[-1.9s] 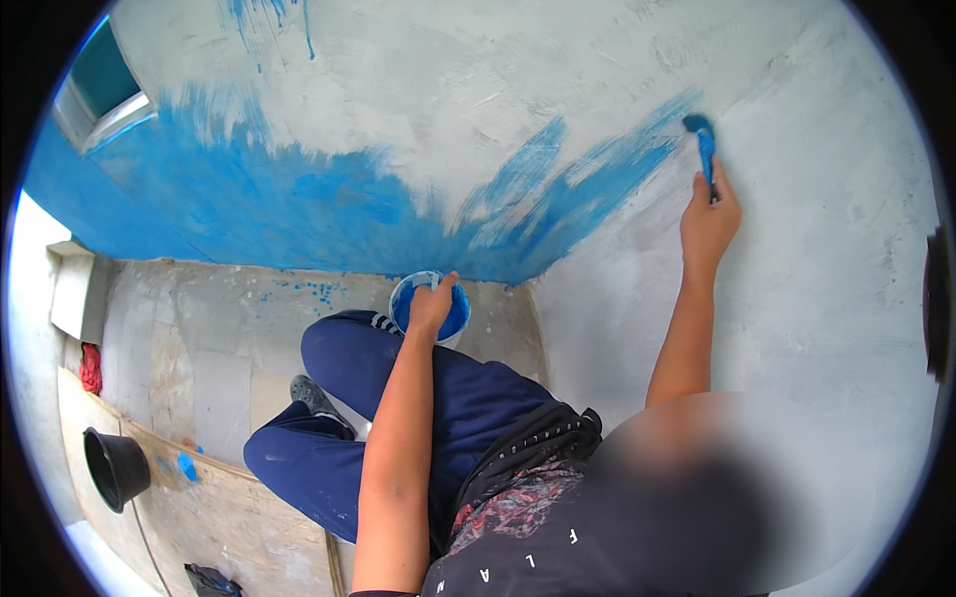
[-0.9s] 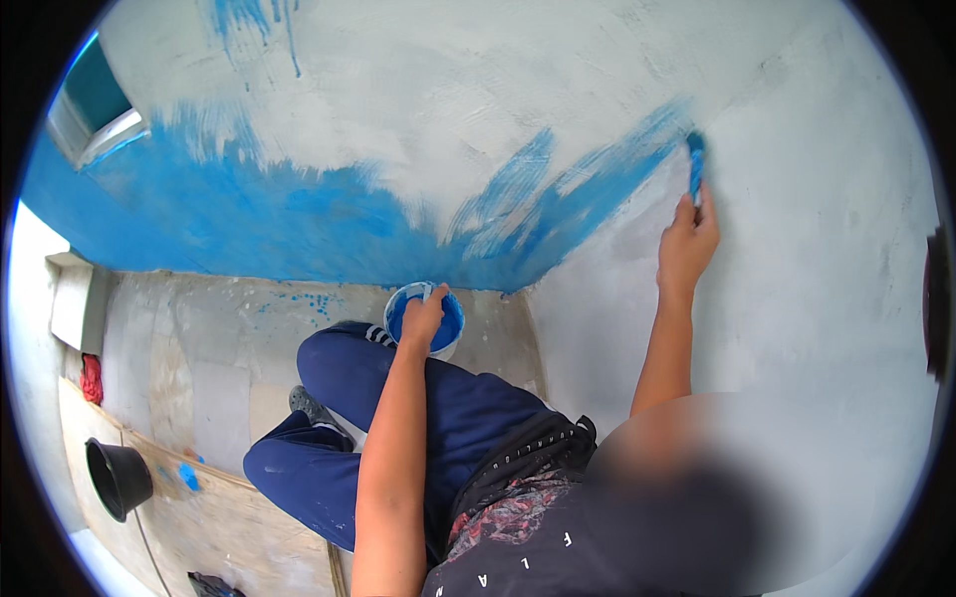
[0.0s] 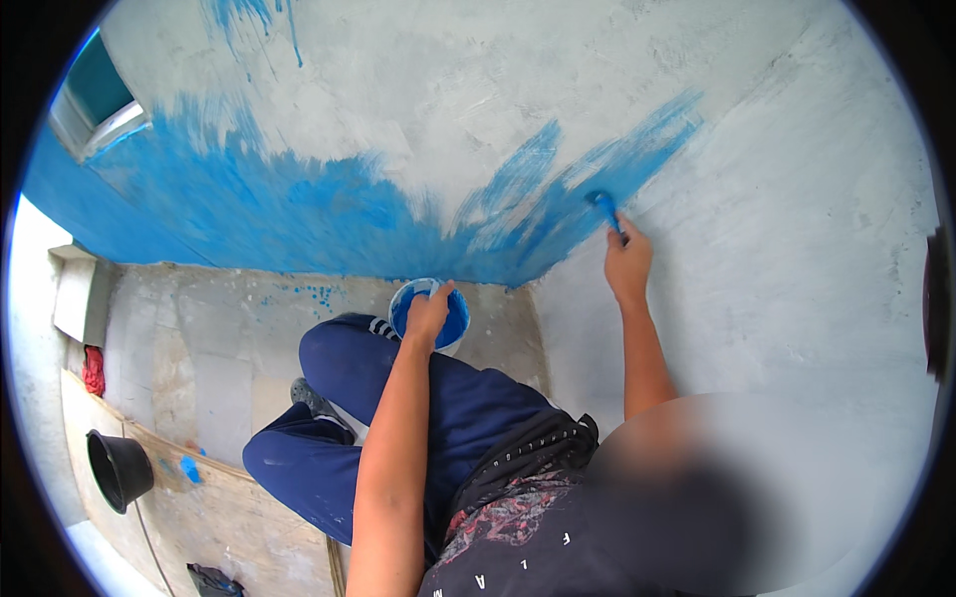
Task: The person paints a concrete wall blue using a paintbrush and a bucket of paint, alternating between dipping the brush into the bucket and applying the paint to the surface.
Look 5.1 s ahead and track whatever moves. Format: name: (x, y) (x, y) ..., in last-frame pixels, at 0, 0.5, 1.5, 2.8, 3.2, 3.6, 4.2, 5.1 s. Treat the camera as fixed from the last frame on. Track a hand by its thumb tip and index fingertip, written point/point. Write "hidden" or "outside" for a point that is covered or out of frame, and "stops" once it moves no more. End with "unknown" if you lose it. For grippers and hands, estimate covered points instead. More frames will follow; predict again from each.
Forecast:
blue paintbrush: (609, 213) (557, 243) (535, 265) (560, 223) (552, 224) (536, 256) (564, 228) (560, 201)
small white bucket of blue paint: (429, 315) (426, 314) (430, 316) (431, 320) (430, 327) (432, 328) (453, 324) (451, 323)
left hand: (450, 281)/(442, 303) (446, 282)/(440, 304) (445, 286)/(437, 306) (440, 283)/(429, 299) (428, 298)/(423, 312) (430, 291)/(423, 307) (460, 299)/(455, 318) (460, 296)/(458, 317)
right hand: (615, 230)/(620, 214) (555, 267)/(566, 245) (539, 268)/(537, 271) (570, 245)/(570, 224) (548, 257)/(556, 232) (538, 272)/(542, 257) (557, 260)/(564, 238) (553, 235)/(567, 211)

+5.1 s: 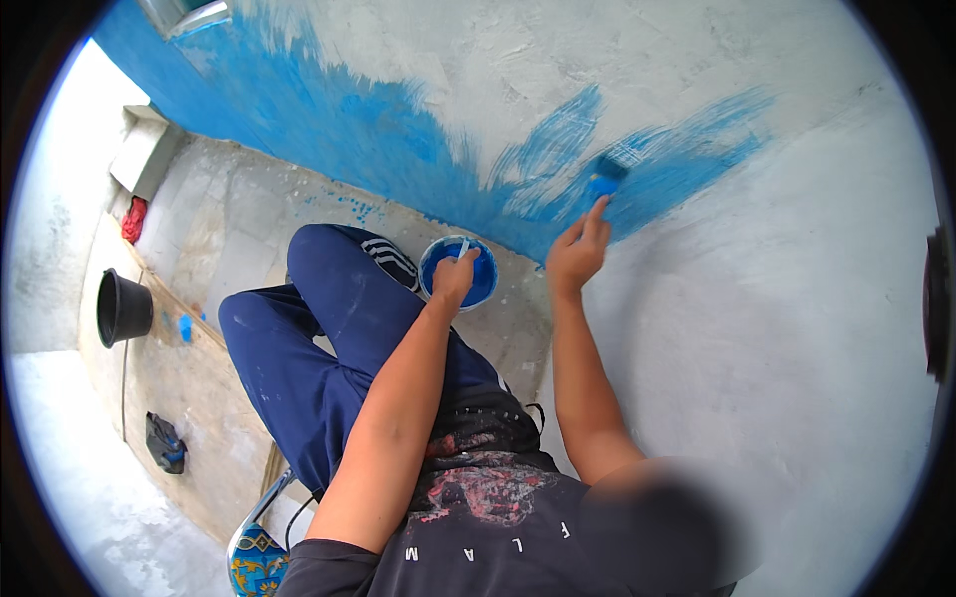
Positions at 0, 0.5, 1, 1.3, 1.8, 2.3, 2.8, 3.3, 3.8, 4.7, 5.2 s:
blue paintbrush: (600, 185) (581, 207) (628, 179) (542, 243) (571, 234) (528, 241) (579, 200) (565, 214) (570, 214) (575, 243) (736, 168)
right hand: (582, 218)/(605, 198) (581, 225)/(592, 215) (605, 210)/(628, 191) (539, 258)/(549, 244) (558, 256)/(575, 242) (527, 254)/(525, 252) (581, 218)/(587, 208) (553, 235)/(567, 217) (571, 225)/(574, 218) (575, 252)/(584, 245) (720, 199)/(740, 184)

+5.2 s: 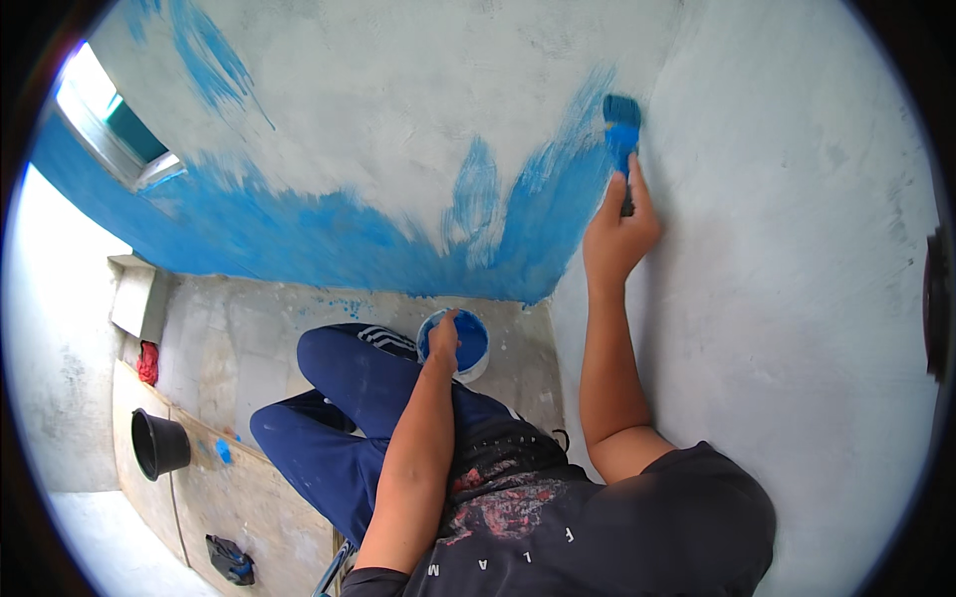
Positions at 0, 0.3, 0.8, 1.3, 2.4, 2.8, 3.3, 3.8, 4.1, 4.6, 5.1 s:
blue paintbrush: (621, 145) (557, 247) (566, 197) (550, 193) (501, 226) (486, 231) (513, 302) (528, 299) (535, 283) (545, 290) (559, 241)
small white bucket of blue paint: (454, 345) (460, 340) (451, 348) (458, 338) (423, 307) (361, 316) (410, 291) (443, 327) stops
left hand: (454, 309)/(454, 326) (456, 313)/(460, 331) (452, 309)/(450, 326) (456, 306)/(458, 322) (418, 271)/(431, 292) (284, 291)/(331, 278) (378, 268)/(400, 273) (441, 303)/(447, 313) (446, 300)/(452, 314) stops
right hand: (619, 179)/(633, 156) (549, 275)/(557, 258) (572, 213)/(579, 205) (539, 228)/(550, 204) (527, 246)/(522, 217) (524, 258)/(511, 231) (518, 313)/(517, 306) (526, 307)/(523, 302) (537, 299)/(535, 288) (548, 308)/(546, 299) (563, 267)/(563, 251)

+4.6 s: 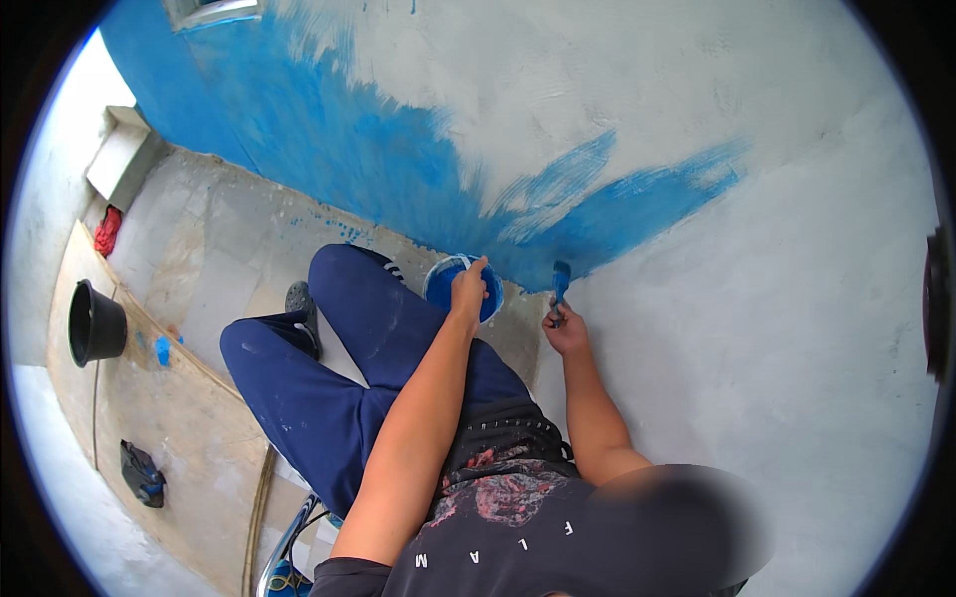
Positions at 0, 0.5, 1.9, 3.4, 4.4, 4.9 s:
blue paintbrush: (560, 285) (606, 247) (676, 173) (525, 246) (544, 213) (754, 137)
left hand: (483, 257)/(482, 274) (479, 254)/(480, 271) (466, 246)/(469, 266) (465, 257)/(472, 275) (475, 254)/(481, 273) (477, 250)/(481, 272)
right hand: (558, 302)/(557, 293) (602, 272)/(604, 256) (669, 209)/(658, 205) (532, 245)/(525, 252) (554, 218)/(539, 232) (751, 157)/(728, 152)

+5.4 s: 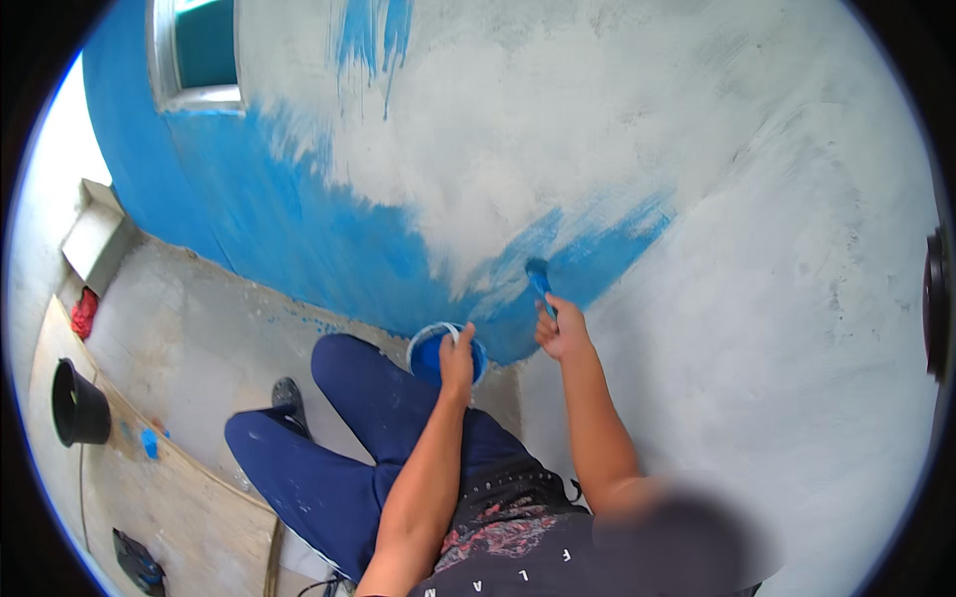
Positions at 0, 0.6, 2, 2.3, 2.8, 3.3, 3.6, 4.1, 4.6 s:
blue paintbrush: (541, 285) (539, 257) (403, 324) (338, 332) (331, 346) (368, 318) (378, 307) (397, 291) (437, 313)
small white bucket of blue paint: (447, 358) (456, 316) (340, 374) (333, 378) (332, 377) (353, 355) (363, 348) (370, 349) (374, 350)
left hand: (469, 325)/(469, 341) (455, 293)/(476, 276) (281, 301)/(316, 292) (263, 320)/(295, 307) (235, 338)/(269, 326) (278, 297)/(309, 287) (302, 280)/(327, 278) (281, 296)/(311, 287) (281, 298)/(306, 294)
right hand: (548, 293)/(539, 306) (557, 285)/(545, 288) (431, 300)/(418, 291) (334, 332)/(336, 324) (336, 350)/(334, 337) (371, 319)/(370, 308) (382, 306)/(379, 296) (437, 249)/(423, 252) (480, 274)/(468, 271)

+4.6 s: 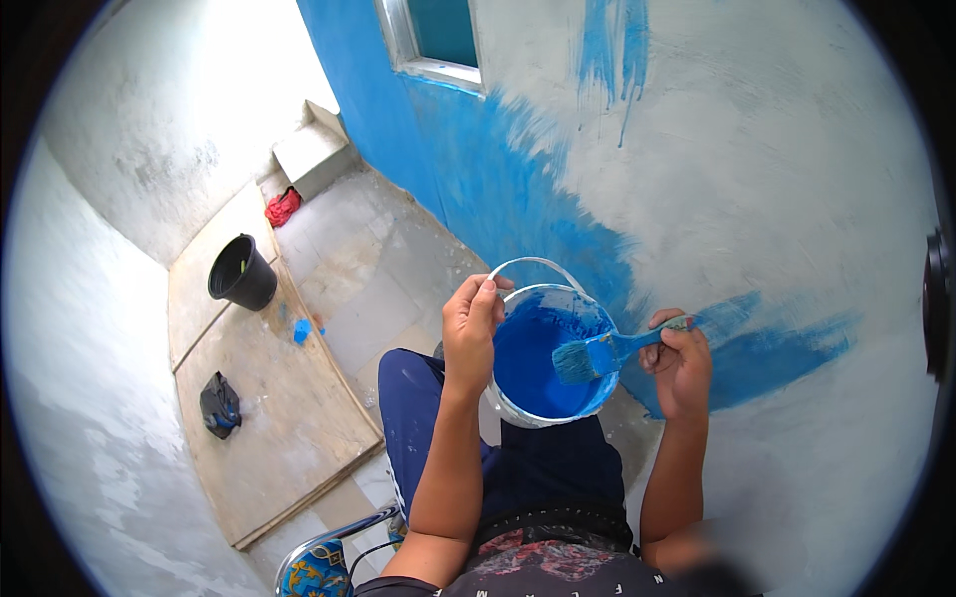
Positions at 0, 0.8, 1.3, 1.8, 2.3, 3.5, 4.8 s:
blue paintbrush: (615, 349) (623, 344) (615, 360) (645, 360) (698, 375) (632, 380) (642, 373)
small white bucket of blue paint: (548, 357) (555, 354) (551, 357) (576, 364) (655, 374) (580, 389) (584, 394)
left hand: (488, 280)/(511, 286) (484, 278)/(508, 286) (494, 287)/(504, 293) (553, 315)/(553, 325) (645, 270)/(629, 304) (604, 382)/(586, 383) (613, 395)/(595, 393)
right hand: (667, 332)/(657, 324) (677, 326)/(664, 327) (653, 371)/(648, 368) (647, 380)/(636, 386) (686, 393)/(682, 396) (630, 382)/(627, 384) (640, 379)/(634, 380)

